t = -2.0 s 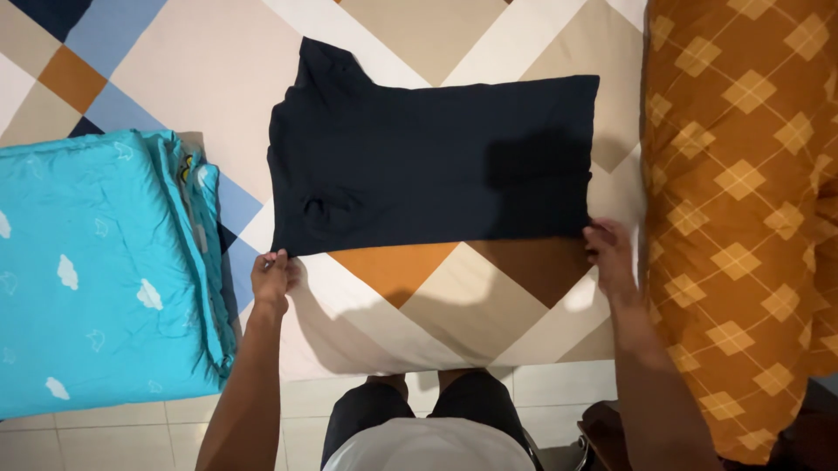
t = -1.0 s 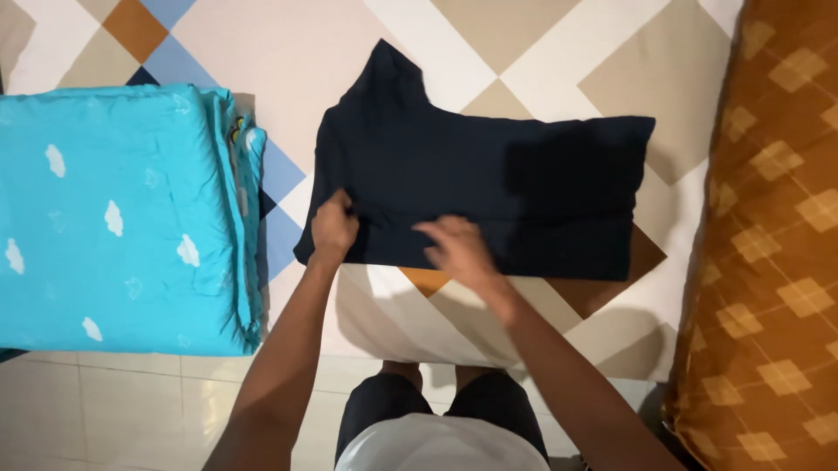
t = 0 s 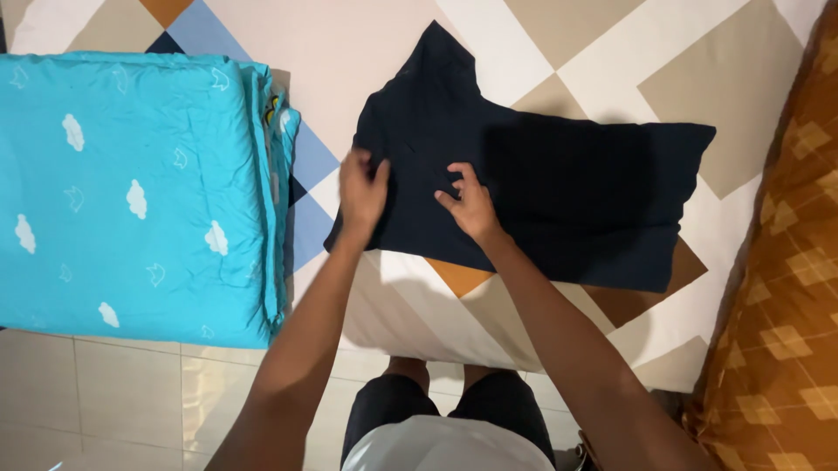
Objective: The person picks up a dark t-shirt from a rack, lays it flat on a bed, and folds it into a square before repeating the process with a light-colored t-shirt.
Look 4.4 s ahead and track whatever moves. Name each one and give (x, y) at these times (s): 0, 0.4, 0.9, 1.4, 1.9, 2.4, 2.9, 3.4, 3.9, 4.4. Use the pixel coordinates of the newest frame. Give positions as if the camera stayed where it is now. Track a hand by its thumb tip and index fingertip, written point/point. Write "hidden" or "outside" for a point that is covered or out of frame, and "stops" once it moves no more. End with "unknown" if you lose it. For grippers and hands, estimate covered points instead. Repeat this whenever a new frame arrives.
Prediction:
dark t-shirt with yellow print: (513, 187) (511, 194) (528, 206) (549, 222) (536, 233) (536, 243) (522, 242) (461, 226) (410, 214) (403, 206)
left hand: (385, 163)/(367, 155) (352, 260)/(347, 265) (349, 261)/(341, 265) (451, 118)/(406, 79) (369, 179)/(378, 172) (423, 210)/(430, 189) (421, 198)/(399, 169) (419, 204)/(417, 191) (370, 223)/(362, 182) (345, 232)/(334, 205)
right hand: (438, 196)/(453, 169) (613, 257)/(650, 250) (662, 300)/(666, 306) (700, 204)/(727, 194) (727, 250)/(729, 238) (698, 257)/(703, 241) (670, 257)/(697, 250) (509, 236)/(532, 210) (397, 178)/(401, 147) (361, 146)/(366, 138)

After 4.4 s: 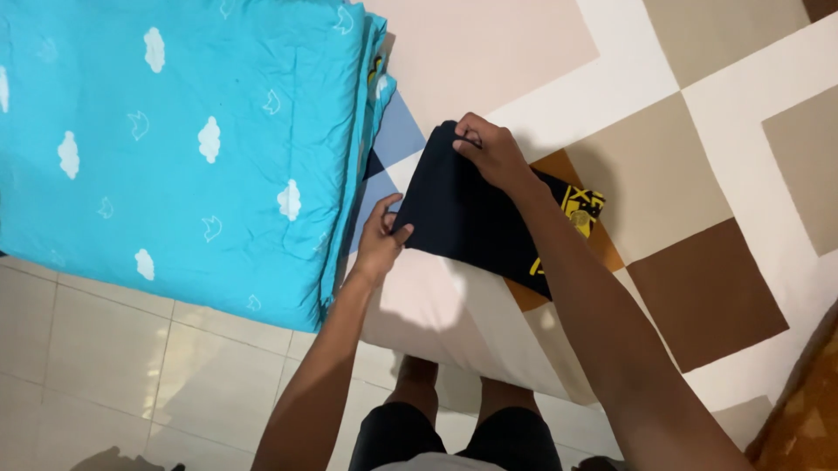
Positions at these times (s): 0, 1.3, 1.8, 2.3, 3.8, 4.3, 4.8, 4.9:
dark t-shirt with yellow print: (484, 216) (527, 189) (513, 222) (529, 192) (519, 189) (513, 222) (518, 253) (536, 241)
left hand: (412, 230)/(403, 198) (483, 188)/(489, 172) (456, 167)/(456, 149) (471, 112)/(474, 116) (483, 176)/(451, 150) (481, 244)/(477, 223) (511, 243)/(504, 210) (516, 247)/(529, 224)
right hand: (457, 144)/(464, 136) (524, 332)/(519, 310) (559, 252)/(568, 232) (604, 131)/(602, 126) (564, 189)/(591, 168) (534, 266)/(544, 235) (492, 313)/(502, 280) (532, 290)/(555, 267)

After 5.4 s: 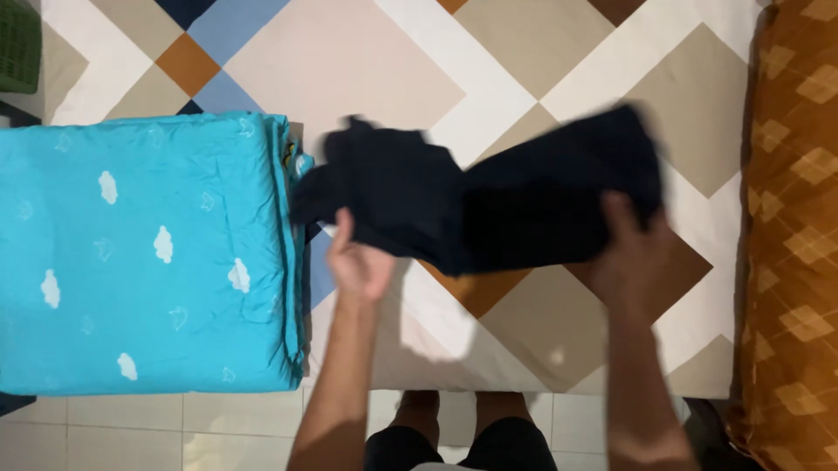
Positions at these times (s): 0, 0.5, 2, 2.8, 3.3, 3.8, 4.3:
dark t-shirt with yellow print: (474, 203) (493, 246) (499, 213) (494, 221) (505, 230) (503, 222) (501, 222)
left hand: (341, 212)/(369, 182) (351, 265)/(336, 253) (349, 260)/(341, 259) (335, 290)/(325, 288) (324, 293)/(325, 280) (384, 244)/(366, 222) (371, 218)/(366, 209)
right hand: (612, 198)/(625, 183) (643, 273)/(656, 264) (636, 308)/(645, 310) (643, 343)/(649, 324) (647, 347)/(650, 336) (641, 308)/(648, 311) (648, 293)/(652, 295)

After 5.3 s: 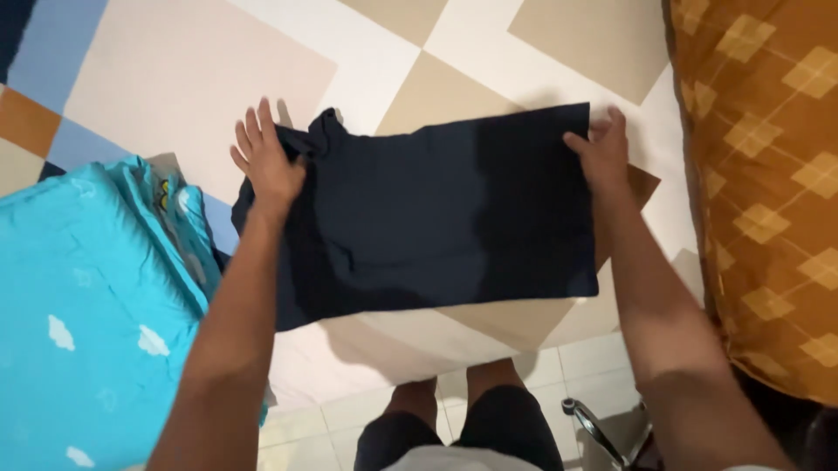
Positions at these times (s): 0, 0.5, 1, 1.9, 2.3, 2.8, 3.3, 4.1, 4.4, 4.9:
dark t-shirt with yellow print: (426, 216) (417, 232) (423, 242) (421, 265) (397, 263) (309, 280) (297, 285) (297, 275) (277, 291) (283, 281)
left hand: (299, 158)/(263, 103) (234, 208)/(231, 203) (254, 257)/(262, 243) (346, 302)/(331, 289) (267, 328)/(257, 316) (265, 304)/(261, 294) (291, 317)/(271, 315) (237, 342)/(220, 336) (236, 337)/(225, 344) (251, 332)/(247, 334)
right hand: (569, 138)/(609, 108) (594, 173)/(595, 166) (591, 214)/(583, 212) (565, 230)/(583, 213) (512, 213)/(527, 202) (314, 254)/(321, 225) (241, 262)/(214, 245) (255, 312)/(253, 307) (209, 294)/(190, 280) (198, 239)/(198, 233)

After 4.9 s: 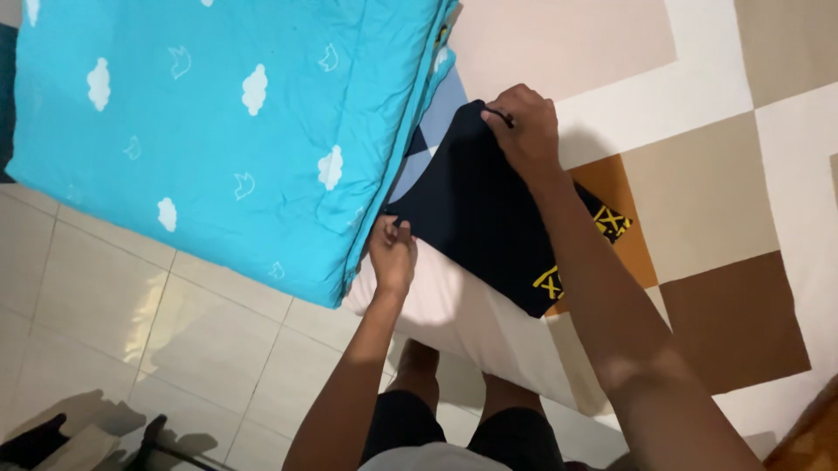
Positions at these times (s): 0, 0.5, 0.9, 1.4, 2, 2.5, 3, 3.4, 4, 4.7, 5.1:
dark t-shirt with yellow print: (500, 212) (502, 219) (484, 211) (480, 226) (575, 211) (550, 231) (540, 227) (541, 221) (542, 225) (536, 233) (536, 233)
left hand: (409, 220)/(403, 218) (465, 233)/(456, 211) (484, 215)/(484, 178) (529, 226)/(516, 184) (538, 241)/(550, 171) (547, 287)/(530, 267) (514, 311)/(511, 301) (694, 238)/(721, 238) (660, 263)/(670, 231) (515, 300)/(522, 268) (464, 374)/(470, 348)
right hand: (483, 113)/(489, 108) (474, 109)/(478, 103) (514, 199)/(544, 165) (552, 289)/(574, 273) (589, 359)/(574, 327) (628, 334)/(635, 330) (632, 349)/(623, 350) (632, 350)/(634, 346) (671, 322)/(701, 307) (684, 353)/(724, 357) outside

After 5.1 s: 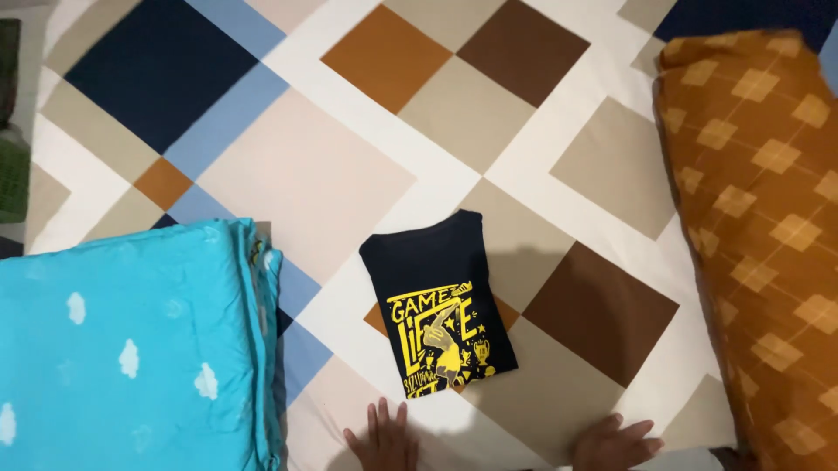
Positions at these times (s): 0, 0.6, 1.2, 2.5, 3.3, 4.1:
dark t-shirt with yellow print: (439, 304) (424, 310) (305, 185) outside hidden hidden
left hand: (413, 434)/(398, 406) (396, 376)/(399, 364) (197, 258)/(197, 185) outside unknown
right hand: (615, 407)/(650, 412) (454, 363)/(461, 327) (352, 224)/(366, 147) outside unknown

